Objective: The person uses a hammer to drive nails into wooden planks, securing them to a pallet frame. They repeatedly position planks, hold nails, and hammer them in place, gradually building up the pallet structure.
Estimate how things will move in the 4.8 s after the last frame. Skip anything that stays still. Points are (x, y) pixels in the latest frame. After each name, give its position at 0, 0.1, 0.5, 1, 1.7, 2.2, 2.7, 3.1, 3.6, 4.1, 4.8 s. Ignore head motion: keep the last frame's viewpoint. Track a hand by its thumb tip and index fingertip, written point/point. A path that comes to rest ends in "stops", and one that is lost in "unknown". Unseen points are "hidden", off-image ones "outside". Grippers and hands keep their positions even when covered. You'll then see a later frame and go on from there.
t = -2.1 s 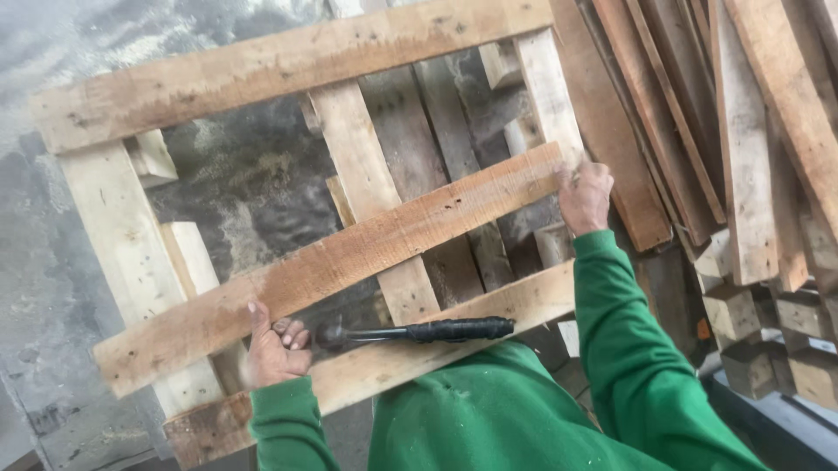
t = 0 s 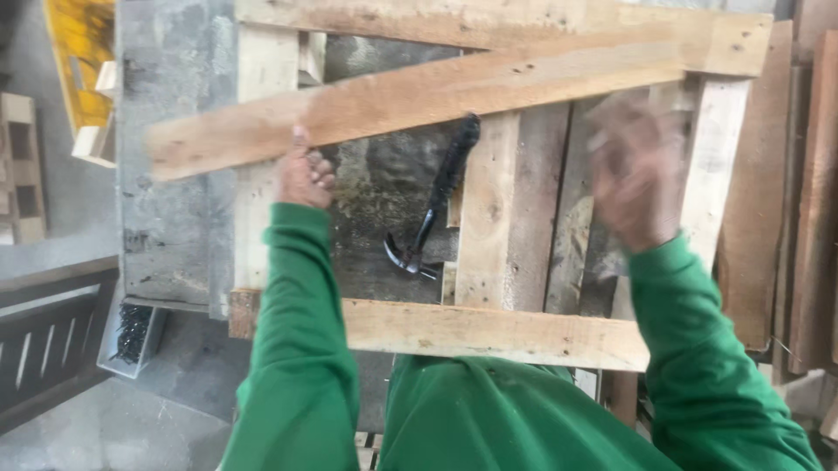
black claw hammer: (439, 196) (439, 196) (433, 198) (630, 292) (483, 165) (460, 97) (626, 121) (622, 250) (640, 96) (618, 64) (629, 56)
orange-brown rough-sawn plank: (419, 99) (438, 101) (430, 104) (456, 176) (472, 185) (472, 185) (472, 185) (463, 219) (449, 220) stops
bunch of dark nails: hidden hidden hidden hidden hidden hidden (487, 220) (524, 93) (555, 39) (561, 9) outside
left hand: (297, 127)/(315, 139) (320, 132)/(336, 148) (329, 152)/(336, 171) (356, 201)/(359, 219) (511, 241)/(514, 241) (545, 280)/(545, 279) (497, 189)/(505, 187) (517, 55)/(528, 52) outside/(550, 0) outside outside
right hand: (593, 142)/(589, 129) (498, 205)/(478, 203) (433, 222)/(445, 217) (599, 308)/(594, 293) (495, 241)/(492, 203) (454, 119)/(457, 125) (598, 180)/(605, 161) (607, 283)/(603, 285) (614, 138)/(605, 139) (604, 98)/(583, 105) (614, 96)/(593, 112)

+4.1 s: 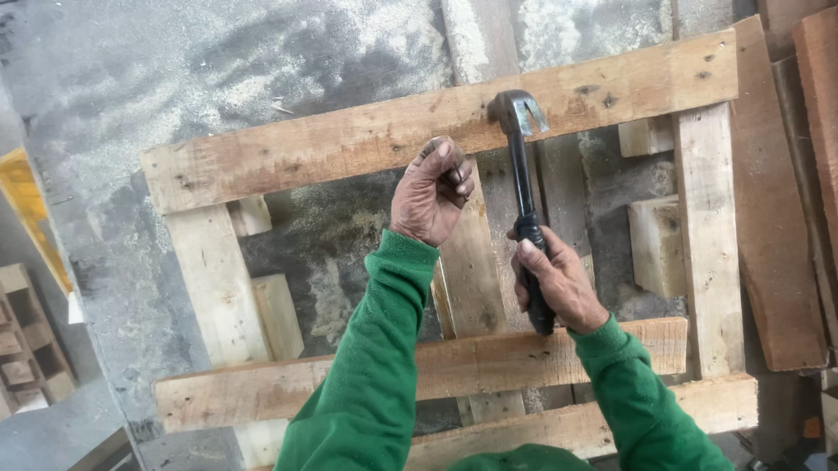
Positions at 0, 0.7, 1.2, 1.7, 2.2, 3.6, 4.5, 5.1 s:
black claw hammer: (526, 212) (534, 205) (528, 188) (588, 202) outside (804, 293) (504, 206) (441, 162)
bunch of dark nails: (453, 179) (423, 101) (444, 102) hidden hidden hidden hidden hidden
single dark nail: hidden (445, 84) (453, 94) (460, 112) (460, 112) (460, 112) hidden hidden
left hand: (442, 146)/(444, 152) (450, 91)/(449, 93) (457, 102)/(458, 93) (363, 65)/(376, 62) (425, 75)/(415, 79) (348, 79)/(370, 77) (363, 69)/(347, 53) (366, 351)/(386, 357)
right hand: (524, 243)/(511, 236) (533, 239)/(521, 244) (526, 237)/(518, 240) (548, 239)/(541, 243) outside/(835, 335) (694, 271)/(657, 268) (514, 223)/(513, 243) (491, 193)/(507, 167)

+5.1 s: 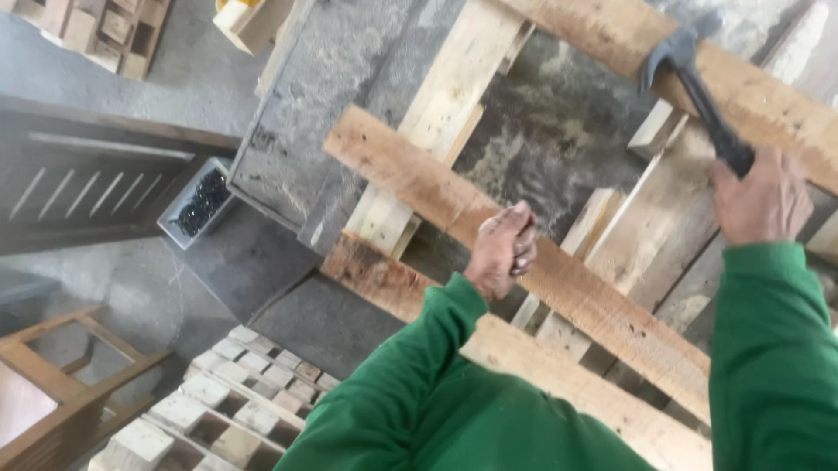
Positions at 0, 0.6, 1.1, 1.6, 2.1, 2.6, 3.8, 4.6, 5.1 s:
black claw hammer: (707, 111) (747, 162) stops
orange-brown rough-sawn plank: (530, 259) (559, 269) (640, 264) (637, 280) (622, 291) (635, 303) (586, 261) stops
greyish weathered plank: hidden hidden hidden hidden hidden hidden outside outside (703, 291)
left hand: (522, 201)/(531, 220) (485, 232)/(482, 254) (520, 237)/(533, 238) (497, 221)/(500, 235) (480, 220)/(491, 234) (518, 223)/(516, 213) (677, 397)/(680, 387) outside (613, 264)/(593, 266)
right hand: (718, 171)/(752, 161) (675, 317)/(677, 316) outside outside (804, 425)/(819, 422) unknown

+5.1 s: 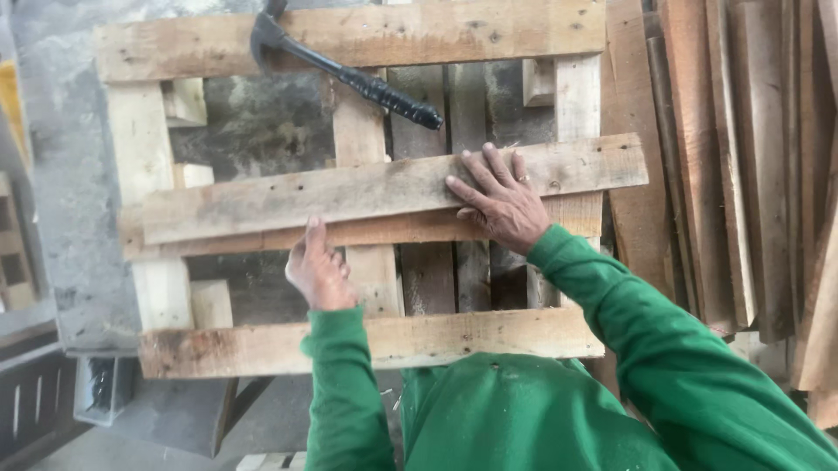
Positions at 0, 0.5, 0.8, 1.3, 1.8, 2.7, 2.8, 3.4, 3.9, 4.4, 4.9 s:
black claw hammer: (343, 73) (343, 73) (343, 73) (343, 73) (317, 35) (301, 22) stops
greyish weathered plank: (393, 187) (359, 180) (360, 141) (361, 134) (365, 150) (341, 110) (341, 116) (337, 128) (332, 135) (342, 121) (342, 121)
pale tan plank with dark knots: hidden outside outside outside outside outside outside outside outside outside (790, 119)
left hand: (317, 217)/(318, 228) (377, 217)/(336, 154) (369, 175)/(334, 118) (339, 116)/(318, 67) (321, 41)/(310, 31) (385, 144)/(367, 69) (386, 145)/(368, 70) (387, 150)/(375, 73) (386, 152)/(368, 84) (553, 152)/(551, 145) (624, 181)/(624, 175)
right hand: (467, 210)/(453, 177) (608, 147)/(625, 131) (602, 122)/(622, 104) (589, 126)/(602, 107) (583, 123)/(596, 102) (589, 101)/(592, 86) (588, 102)/(591, 88) (589, 104)/(587, 97) (583, 98)/(580, 92) (792, 126)/(835, 113) (795, 195)/(800, 176)

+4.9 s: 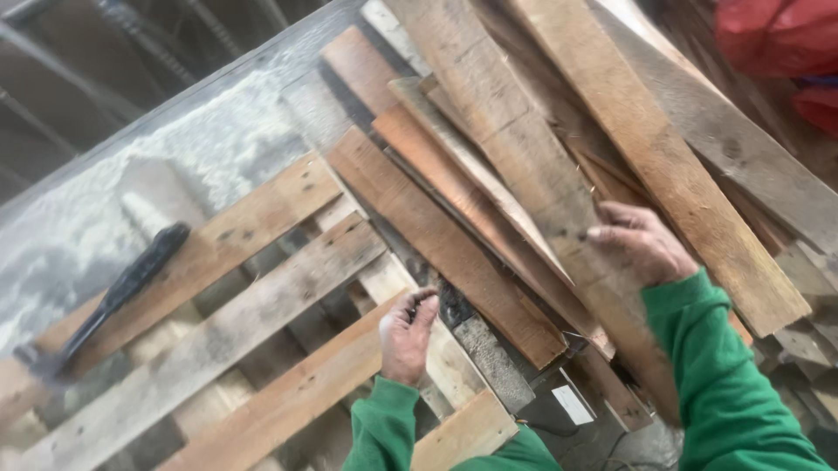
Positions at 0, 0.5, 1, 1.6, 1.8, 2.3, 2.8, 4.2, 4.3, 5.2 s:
orange-brown rough-sawn plank: (281, 408) (281, 408) (281, 408) (281, 408) (281, 408) (281, 408) (281, 408) (239, 386) (243, 383) (210, 445)
pale tan plank with dark knots: (543, 183) (258, 304) (277, 452) (279, 468) outside outside stops
left hand: (440, 300)/(442, 291) (273, 384)/(282, 346) outside outside/(244, 454) outside/(250, 466) outside/(237, 463) outside/(230, 456) (156, 438)/(146, 423) (160, 429)/(149, 414) outside
right hand: (594, 233)/(595, 207) (408, 342)/(390, 308) (358, 414)/(343, 394) (433, 331)/(455, 294) (460, 334)/(469, 304) (473, 334)/(482, 311) (461, 322)/(470, 298) (369, 291)/(369, 274) (365, 287)/(367, 272) (393, 335)/(392, 321)

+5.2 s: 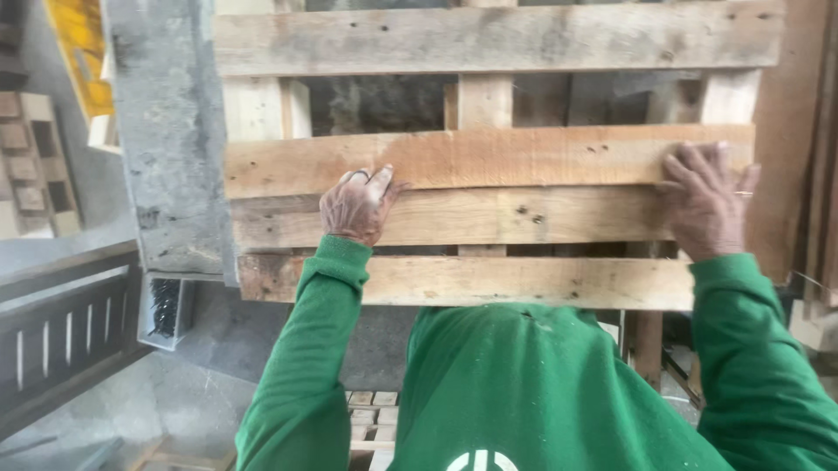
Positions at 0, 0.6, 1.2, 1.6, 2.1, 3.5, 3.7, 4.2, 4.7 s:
orange-brown rough-sawn plank: (487, 157) (427, 225) stops
pale tan plank with dark knots: (478, 217) (483, 230) (493, 226) (473, 164) (472, 179) (480, 135) (482, 137) (477, 131) (477, 131)
left hand: (410, 187)/(388, 165) (411, 190)/(371, 154) (427, 226)/(394, 205) (406, 164)/(369, 142) (397, 185)/(366, 156) (524, 181)/(507, 103) (525, 177)/(506, 103) (545, 228)/(532, 167) (533, 258)/(530, 195)
right hand: (673, 182)/(676, 169) (712, 192)/(744, 171) (718, 210)/(747, 211) (728, 173)/(743, 182) (707, 170)/(739, 167) (737, 162)/(748, 153) (739, 164)/(746, 151) (736, 217)/(743, 199) (719, 237)/(723, 228)

